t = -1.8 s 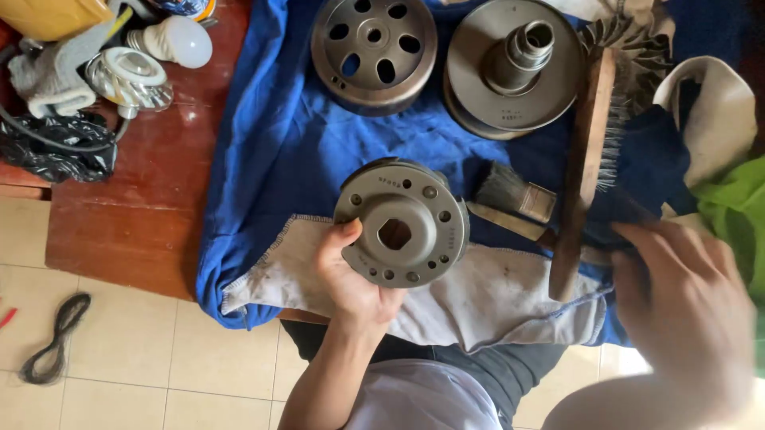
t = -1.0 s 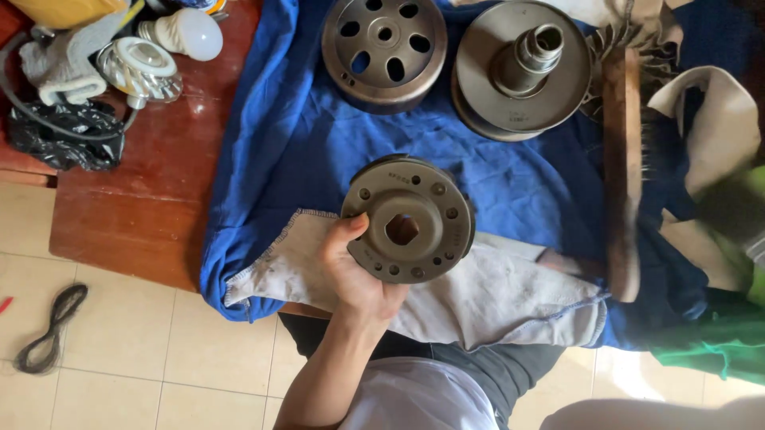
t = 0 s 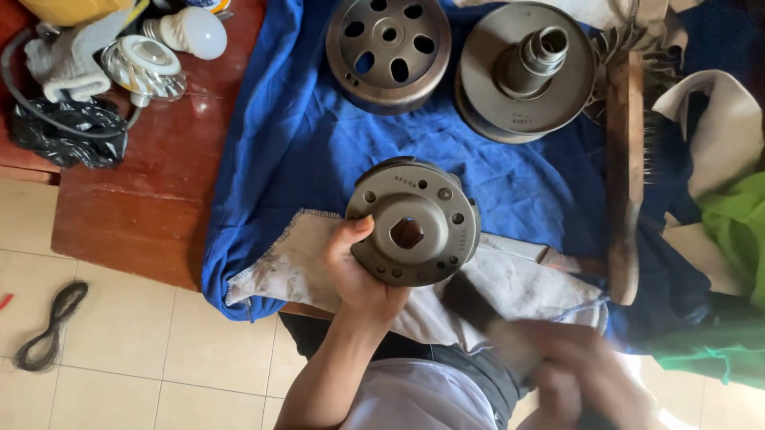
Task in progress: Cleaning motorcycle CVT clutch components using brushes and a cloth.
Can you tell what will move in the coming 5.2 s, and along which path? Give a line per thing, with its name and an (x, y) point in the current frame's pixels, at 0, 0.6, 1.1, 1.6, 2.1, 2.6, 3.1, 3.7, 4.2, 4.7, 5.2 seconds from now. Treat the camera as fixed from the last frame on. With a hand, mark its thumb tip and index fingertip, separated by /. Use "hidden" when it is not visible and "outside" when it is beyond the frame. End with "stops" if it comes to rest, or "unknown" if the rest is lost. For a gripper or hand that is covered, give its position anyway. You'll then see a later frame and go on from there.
grey metal clutch shoe assembly: (412, 222) (415, 222) (416, 222) (420, 228) (427, 221) (430, 225) stops
paintbrush with blue handle: (538, 364) (592, 315) (521, 340) (520, 319) (494, 277) (481, 282) (490, 276) (463, 269) (518, 275) (450, 311) (544, 261)
left hand: (360, 219)/(390, 195) (359, 217)/(387, 196) (362, 216)/(392, 196) (336, 198)/(406, 192) (366, 199)/(399, 189) (378, 205)/(409, 195) (383, 210)/(405, 206) (387, 208)/(415, 207) (390, 210)/(417, 202) (383, 199)/(415, 198) (385, 202)/(415, 189)
right hand: (521, 340)/(518, 317) (596, 323)/(572, 285) (527, 318)/(513, 300) (556, 331)/(553, 294) (501, 281)/(499, 253) (503, 256)/(499, 235) (497, 255)/(502, 229) (473, 259)/(480, 234) (517, 257)/(518, 238) (458, 293)/(463, 275) (520, 240)/(520, 234)

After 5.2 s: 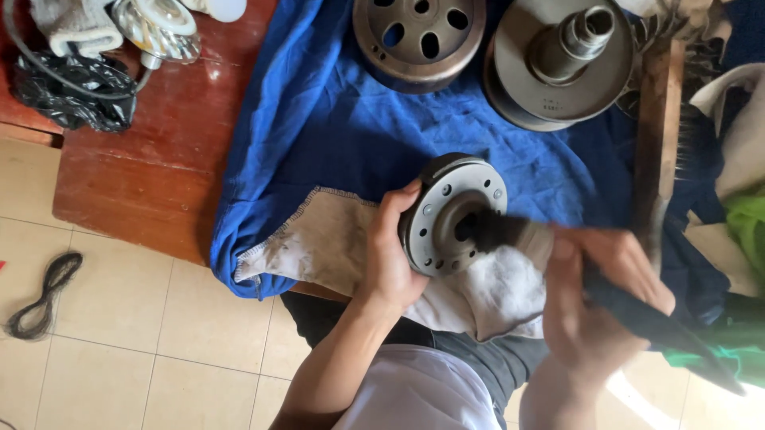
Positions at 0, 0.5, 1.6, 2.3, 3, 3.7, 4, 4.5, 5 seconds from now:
grey metal clutch shoe assembly: (453, 215) (448, 210) (447, 209) (471, 196) (467, 189) (462, 185) (447, 181) (421, 172) (419, 179)
paintbrush with blue handle: (574, 263) (516, 307) (548, 304) (548, 323) (581, 323) (590, 312) (583, 258) (546, 257) (581, 270)
left hand: (402, 189)/(434, 177) (396, 184)/(430, 171) (391, 176)/(430, 169) (418, 190)/(477, 176) (413, 194)/(453, 169) (404, 192)/(446, 165) (377, 178)/(422, 151) (346, 173)/(385, 143) (343, 176)/(377, 152)
right hand: (548, 239)/(548, 232) (495, 281)/(492, 268) (527, 284)/(523, 275) (547, 315)/(553, 300) (582, 342)/(616, 306) (571, 295)/(580, 279) (575, 245)/(579, 233) (541, 228)/(548, 219) (569, 268)/(580, 247)

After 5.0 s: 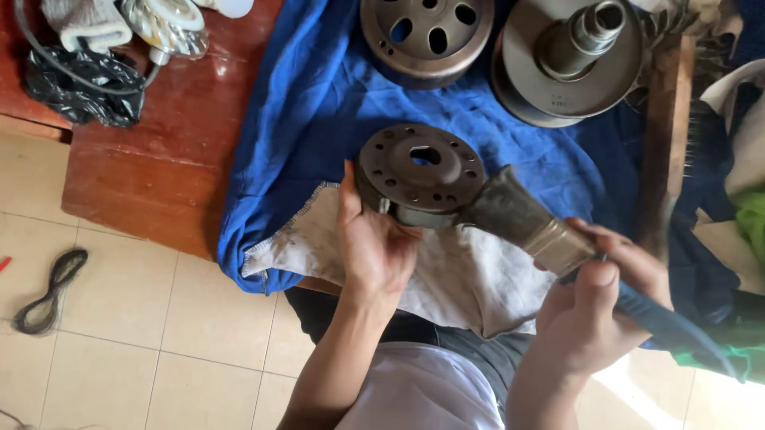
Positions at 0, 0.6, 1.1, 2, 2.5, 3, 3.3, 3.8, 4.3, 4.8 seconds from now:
grey metal clutch shoe assembly: (421, 173) (421, 175) (422, 178) (420, 174) (424, 176) (416, 188) (429, 207) (463, 237) (471, 229) (479, 216)
paintbrush with blue handle: (586, 265) (592, 244) (598, 262) (518, 261) (475, 282) (542, 222) (576, 242) (601, 258) (589, 320) (543, 316)
left hand: (344, 170)/(378, 147) (346, 169)/(384, 149) (347, 171)/(384, 151) (344, 170)/(379, 147) (347, 172)/(384, 149) (349, 175)/(383, 154) (352, 177)/(398, 163) (388, 248)/(433, 234) (418, 261)/(452, 234) (391, 256)/(453, 220)
right hand: (574, 262)/(585, 242) (604, 234)/(613, 223) (598, 245)/(606, 230) (513, 251)/(527, 236) (470, 264)/(484, 250) (514, 214)/(533, 201) (577, 219)/(582, 216) (580, 242)/(589, 235) (555, 332)/(558, 314) (524, 325)/(539, 311)

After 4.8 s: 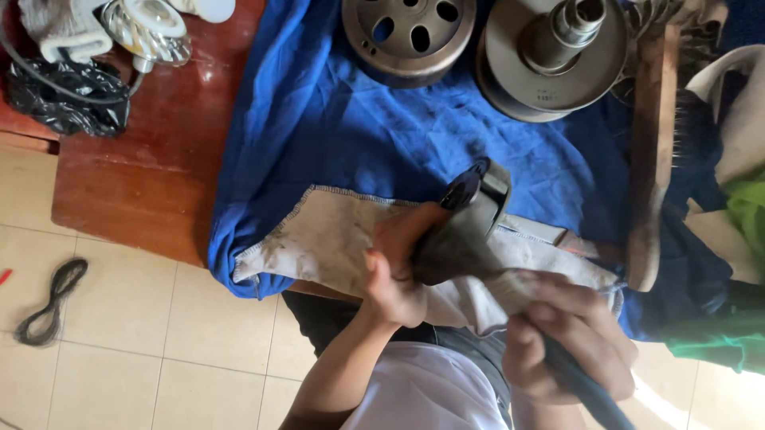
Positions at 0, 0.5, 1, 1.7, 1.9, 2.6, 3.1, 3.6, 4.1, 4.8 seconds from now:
grey metal clutch shoe assembly: (466, 217) (468, 207) (465, 202) (444, 196) (457, 200) (463, 201) (464, 198) (461, 193) (468, 197) (470, 195)
paintbrush with blue handle: (532, 317) (519, 317) (490, 336) (583, 322) (599, 287) (588, 290) (545, 304) (593, 341) (573, 312) (575, 315)
left hand: (377, 261)/(442, 222) (432, 249)/(462, 212) (434, 242)/(460, 204) (433, 228)/(442, 183) (459, 244)/(459, 196) (472, 254)/(466, 202) (472, 250)/(466, 202) (458, 234)/(462, 185) (472, 248)/(473, 198) (479, 250)/(476, 197)
right hand: (513, 326)/(528, 311) (512, 331)/(541, 321) (484, 342)/(505, 339) (599, 331)/(617, 309) (615, 284)/(632, 274) (579, 261)/(608, 262) (529, 270)/(551, 267) (586, 325)/(624, 311) (550, 318)/(560, 305) (558, 306)/(588, 285)

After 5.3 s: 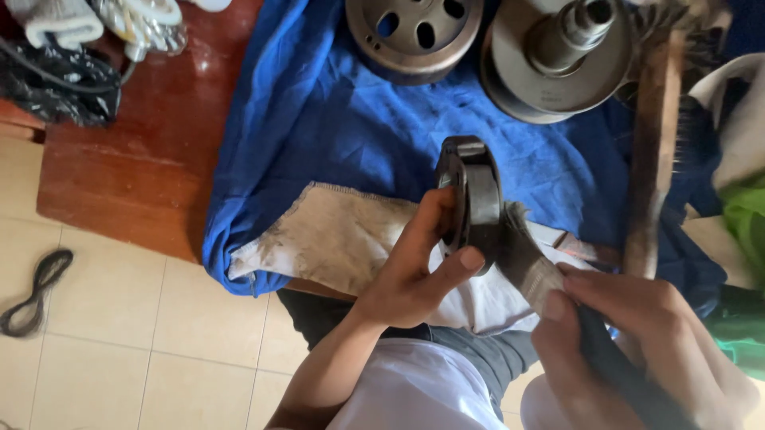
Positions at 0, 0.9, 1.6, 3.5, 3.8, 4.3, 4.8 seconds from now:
grey metal clutch shoe assembly: (471, 201) (464, 198) (437, 174) (472, 146) (467, 152) (474, 148) (501, 160)
paintbrush with blue handle: (571, 313) (508, 329) (488, 303) hidden (505, 294) (544, 314) (529, 297)
left hand: (479, 259)/(474, 208) (463, 245)/(466, 197) (406, 198)/(422, 170) (482, 139)/(470, 146) (479, 151)/(459, 163) (495, 153)/(469, 143) (532, 188)/(496, 113)
right hand: (536, 310)/(548, 298) (492, 317)/(509, 305) (465, 288)/(482, 278) unknown

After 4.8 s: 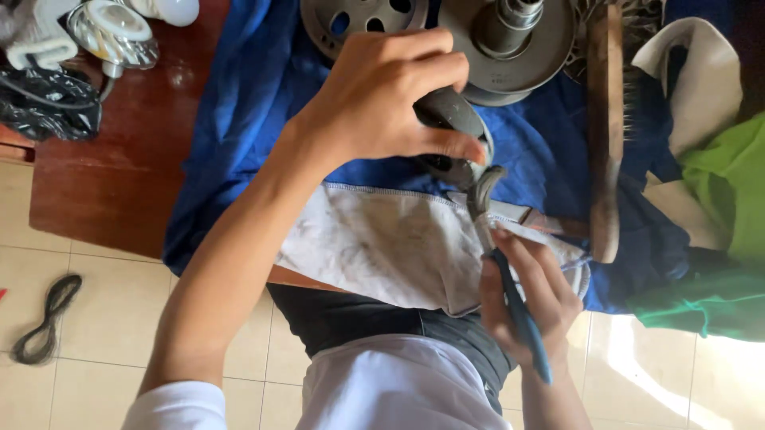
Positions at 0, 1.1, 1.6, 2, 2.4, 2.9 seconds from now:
grey metal clutch shoe assembly: (454, 134) (457, 112) (457, 118) (455, 127) (455, 134) (446, 136)
paintbrush with blue handle: (500, 263) (484, 203) (487, 222) (479, 217) (464, 220) (494, 225)
left hand: (484, 156)/(445, 92) (471, 122)/(449, 99) (467, 133)/(449, 105) (457, 143)/(447, 112) (449, 147)/(448, 113) (434, 144)/(443, 108)
right hand: (500, 261)/(507, 233) (481, 189)/(493, 165) (473, 224)/(485, 202) (485, 219)/(494, 200) (462, 221)/(473, 194) (479, 233)/(492, 222)

